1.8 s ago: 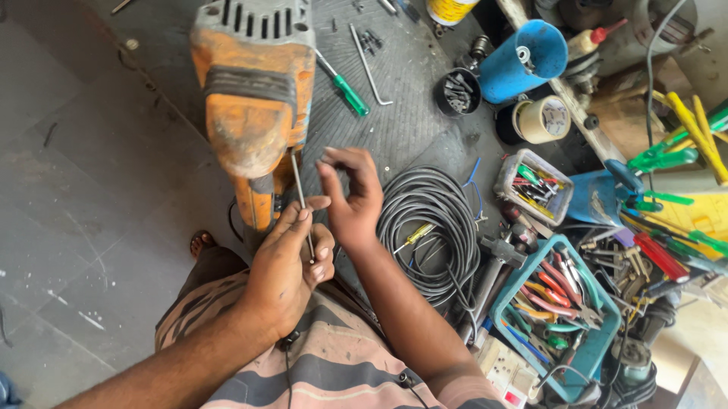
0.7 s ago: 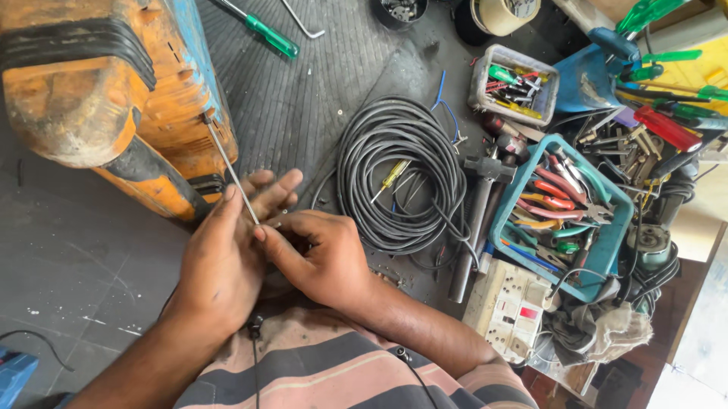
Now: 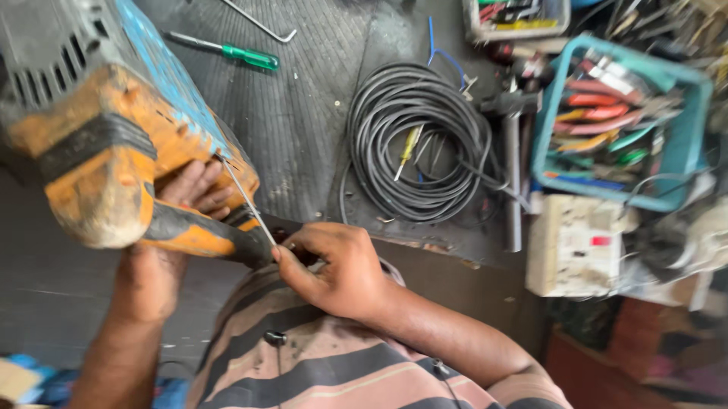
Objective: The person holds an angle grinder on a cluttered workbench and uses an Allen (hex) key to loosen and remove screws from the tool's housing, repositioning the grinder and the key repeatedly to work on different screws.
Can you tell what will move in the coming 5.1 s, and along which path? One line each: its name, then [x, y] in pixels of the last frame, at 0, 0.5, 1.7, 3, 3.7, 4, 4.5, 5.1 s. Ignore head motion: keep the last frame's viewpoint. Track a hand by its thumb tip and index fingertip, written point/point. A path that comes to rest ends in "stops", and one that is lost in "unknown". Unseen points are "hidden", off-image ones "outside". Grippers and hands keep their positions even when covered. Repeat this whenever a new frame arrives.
orange and grey power tool: [108, 125] [170, 153] [172, 157] [185, 154] [191, 156] [166, 158] [131, 143] [92, 129]
silver L-shaped hex key: [250, 204] [240, 212] [254, 194] [239, 208] [235, 210] [245, 203] [265, 197] [265, 204]
left hand: [134, 214]/[200, 163] [134, 238]/[181, 185] [128, 280]/[170, 207] [150, 268]/[189, 193] [159, 268]/[190, 192] [127, 237]/[193, 211] [195, 226]/[262, 188] [164, 198]/[269, 178]
right hand: [277, 255]/[285, 254] [257, 271]/[274, 266] [285, 224]/[293, 237] [260, 266]/[270, 262] [252, 270]/[265, 264] [278, 245]/[279, 261] [322, 220]/[311, 247] [283, 252]/[306, 225]

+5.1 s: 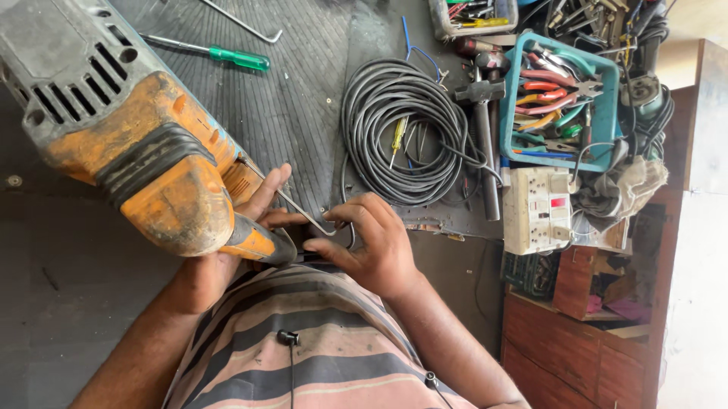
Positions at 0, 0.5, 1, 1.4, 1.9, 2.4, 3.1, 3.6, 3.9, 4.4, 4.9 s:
orange and grey power tool: [136, 142] [137, 139] [142, 132] [134, 126] [120, 126] [128, 121] [129, 125] [117, 117] [141, 114] [127, 111] [130, 108]
silver L-shaped hex key: [290, 202] [280, 197] [285, 203] [307, 197] [313, 192] [297, 196] [294, 197] [310, 205] [320, 199] [306, 202] [298, 201]
left hand: [200, 207]/[282, 178] [202, 204]/[279, 179] [204, 206]/[276, 173] [184, 223]/[279, 159] [188, 223]/[286, 161] [193, 231]/[295, 176] [200, 231]/[282, 165] [219, 223]/[296, 181] [273, 260]/[312, 201] [262, 266]/[280, 149] [261, 256]/[267, 149]
right hand: [313, 246]/[333, 218] [313, 236]/[319, 233] [297, 273]/[330, 222] [356, 205]/[344, 196] [356, 210]/[343, 222] [325, 228]/[335, 216] [304, 253]/[325, 217] [319, 231]/[346, 214] [338, 212]/[327, 232] [327, 215]/[340, 230] [310, 242]/[339, 240]

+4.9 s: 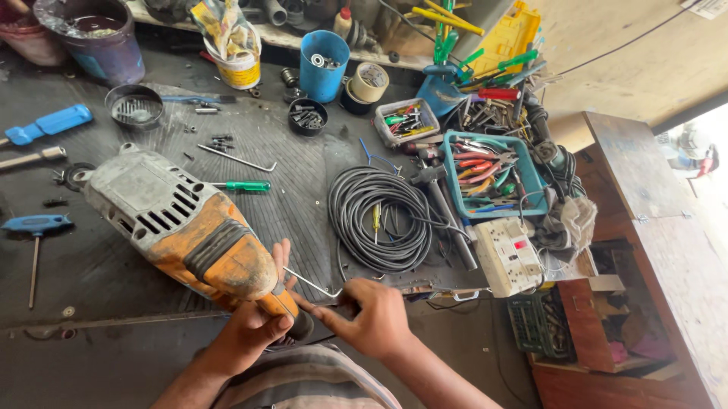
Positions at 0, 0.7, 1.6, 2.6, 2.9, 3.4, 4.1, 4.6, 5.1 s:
silver L-shaped hex key: [307, 282] [308, 274] [303, 275] [308, 268] [308, 268] [306, 276] [306, 265] [307, 272] [307, 270]
left hand: [289, 320]/[279, 245] [288, 317]/[273, 243] [289, 321]/[291, 251] [284, 320]/[277, 248] [282, 321]/[276, 249] [283, 321]/[274, 249] [279, 321]/[295, 261] [281, 313]/[292, 259] [280, 316]/[290, 254]
right hand: [322, 314]/[346, 308] [326, 314]/[355, 299] [341, 267]/[332, 297] [322, 296]/[330, 285] [326, 299]/[339, 274] [331, 292]/[345, 281] [340, 265]/[328, 299] [338, 263]/[337, 287] [325, 285]/[332, 300]

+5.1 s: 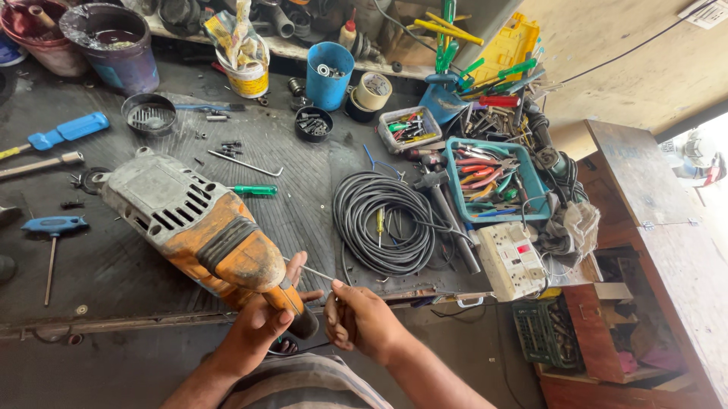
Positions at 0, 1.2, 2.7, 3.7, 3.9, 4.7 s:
silver L-shaped hex key: [313, 272] [315, 273] [307, 268] [313, 274] [313, 268] [333, 277]
left hand: [286, 313]/[297, 255] [286, 318]/[289, 252] [314, 330]/[300, 244] [314, 329]/[298, 244] [316, 331]/[303, 245] [313, 341]/[310, 251]
right hand: [330, 286]/[337, 302] [321, 307]/[339, 287] [334, 276]/[330, 316] [342, 291]/[352, 278] [346, 267]/[341, 302] [349, 281]/[355, 275]

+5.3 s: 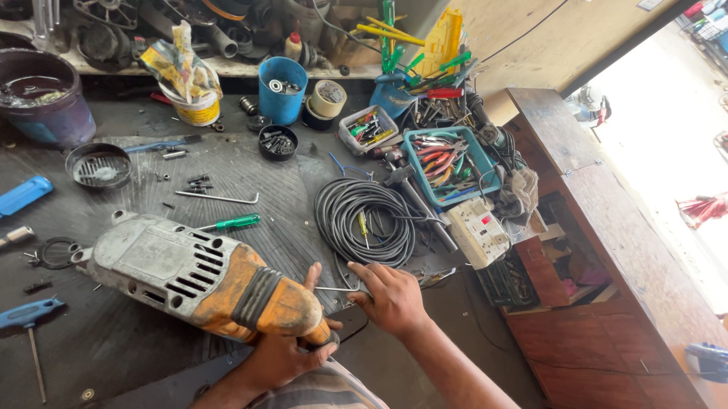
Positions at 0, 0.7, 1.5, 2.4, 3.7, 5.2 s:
orange and grey power tool: [213, 284] [202, 279] [204, 282] [197, 292] [194, 287] [198, 285]
silver L-shaped hex key: [334, 289] [326, 288] [312, 285] [306, 303] [302, 308] [297, 301]
left hand: [334, 351]/[311, 270] [330, 342]/[305, 267] [324, 338]/[295, 269] [321, 343]/[290, 288] [321, 339]/[295, 284] [325, 334]/[291, 274]
right hand: [348, 298]/[352, 264] [344, 309]/[352, 284] [340, 280]/[342, 297] [326, 324]/[347, 325] [332, 308]/[326, 334] [325, 308]/[333, 325]

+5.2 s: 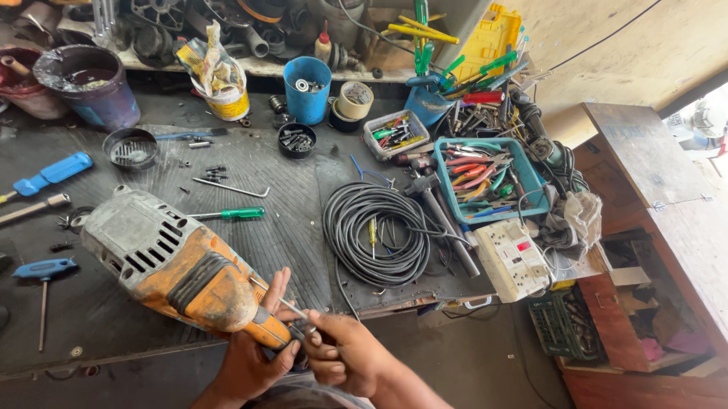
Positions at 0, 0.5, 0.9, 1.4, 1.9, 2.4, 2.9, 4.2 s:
left hand: [299, 343]/[277, 272] [299, 345]/[275, 271] [300, 342]/[270, 268] [304, 340]/[283, 269] [247, 327]/[260, 285] [267, 294]/[288, 300] [272, 291]/[287, 301] [272, 292]/[294, 297]
right hand: [309, 315]/[318, 335] [315, 309]/[317, 320] [305, 309]/[303, 341] [309, 326]/[323, 327] [299, 330]/[299, 345] [296, 334]/[305, 329] [307, 332]/[304, 319] [318, 313]/[323, 349]

